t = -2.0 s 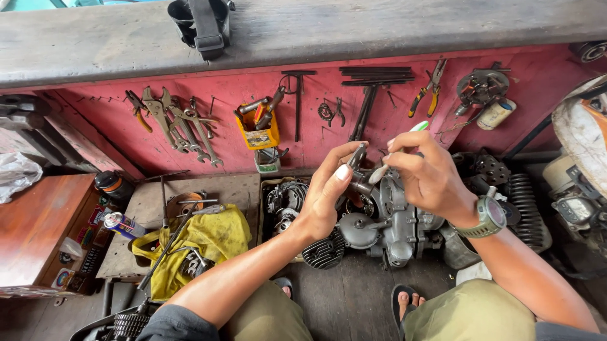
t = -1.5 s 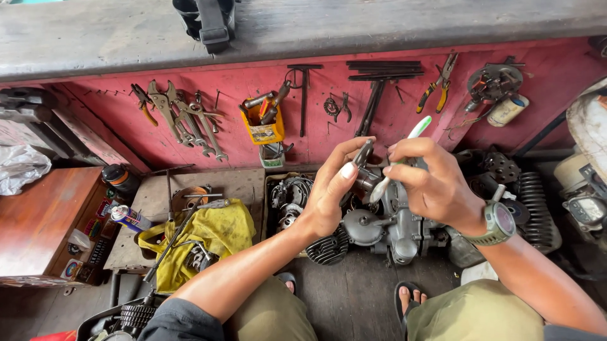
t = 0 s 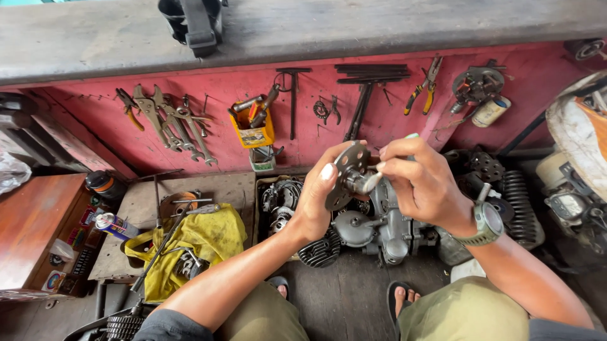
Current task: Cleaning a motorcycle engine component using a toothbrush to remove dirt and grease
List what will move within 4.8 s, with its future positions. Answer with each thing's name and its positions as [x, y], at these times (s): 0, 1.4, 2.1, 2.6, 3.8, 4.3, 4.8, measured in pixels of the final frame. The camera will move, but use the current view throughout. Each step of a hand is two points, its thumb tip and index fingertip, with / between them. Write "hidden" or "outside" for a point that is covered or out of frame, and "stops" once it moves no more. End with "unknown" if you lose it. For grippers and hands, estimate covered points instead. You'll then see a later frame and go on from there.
green and white toothbrush: [392, 163] [406, 148] [401, 159] [398, 167] [391, 175] [409, 217] [416, 200]
perforated metal disc with shaft: [348, 177] [348, 180] [340, 172] [349, 170] [354, 179] [366, 217] [375, 214]
left hand: [330, 166]/[360, 140] [316, 152]/[368, 151] [307, 154]/[342, 130] [341, 175]/[338, 129] [378, 208]/[344, 135] [383, 254]/[366, 182] [380, 228]/[386, 192]
right hand: [384, 163]/[375, 165] [395, 159]/[386, 170] [395, 158]/[388, 167] [391, 162]/[387, 165] [379, 178]/[379, 173] [404, 217]/[398, 212] [417, 207]/[406, 209]

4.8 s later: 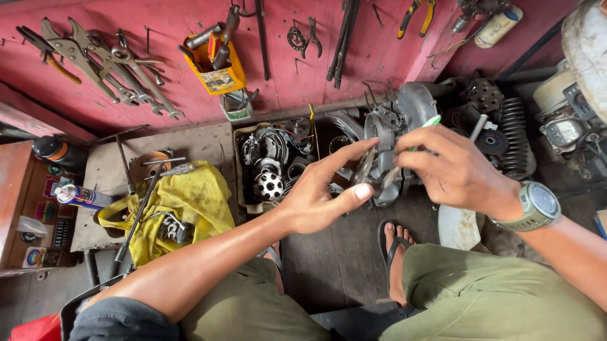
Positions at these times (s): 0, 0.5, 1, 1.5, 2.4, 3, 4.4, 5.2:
green and white toothbrush: [411, 149] [409, 138] [408, 124] [404, 120] [394, 126] [397, 123] [392, 131] [399, 120]
perforated metal disc with shaft: [363, 170] [364, 167] [362, 158] [365, 159] [363, 153] [366, 150] [359, 160] [356, 158]
left hand: [368, 188]/[376, 142] [370, 178]/[374, 140] [365, 161]/[370, 133] [365, 158]/[370, 132] [363, 156]/[367, 133] [359, 153]/[365, 128] [359, 151]/[367, 131] [354, 147]/[363, 124]
right hand: [411, 157]/[399, 160] [420, 154]/[391, 162] [418, 137]/[391, 143] [420, 129]/[390, 136] [412, 133]/[382, 142] [403, 134]/[383, 136] [390, 148]/[381, 147] [399, 136]/[389, 133]

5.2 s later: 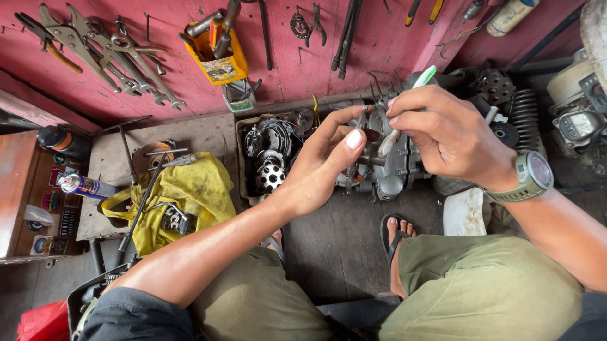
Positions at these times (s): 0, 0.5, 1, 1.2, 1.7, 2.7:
right hand: [405, 126]/[395, 124] [399, 133]/[389, 130] [394, 134]/[389, 134] [397, 125]/[393, 124] [402, 120]/[390, 124] [413, 114]/[393, 122]

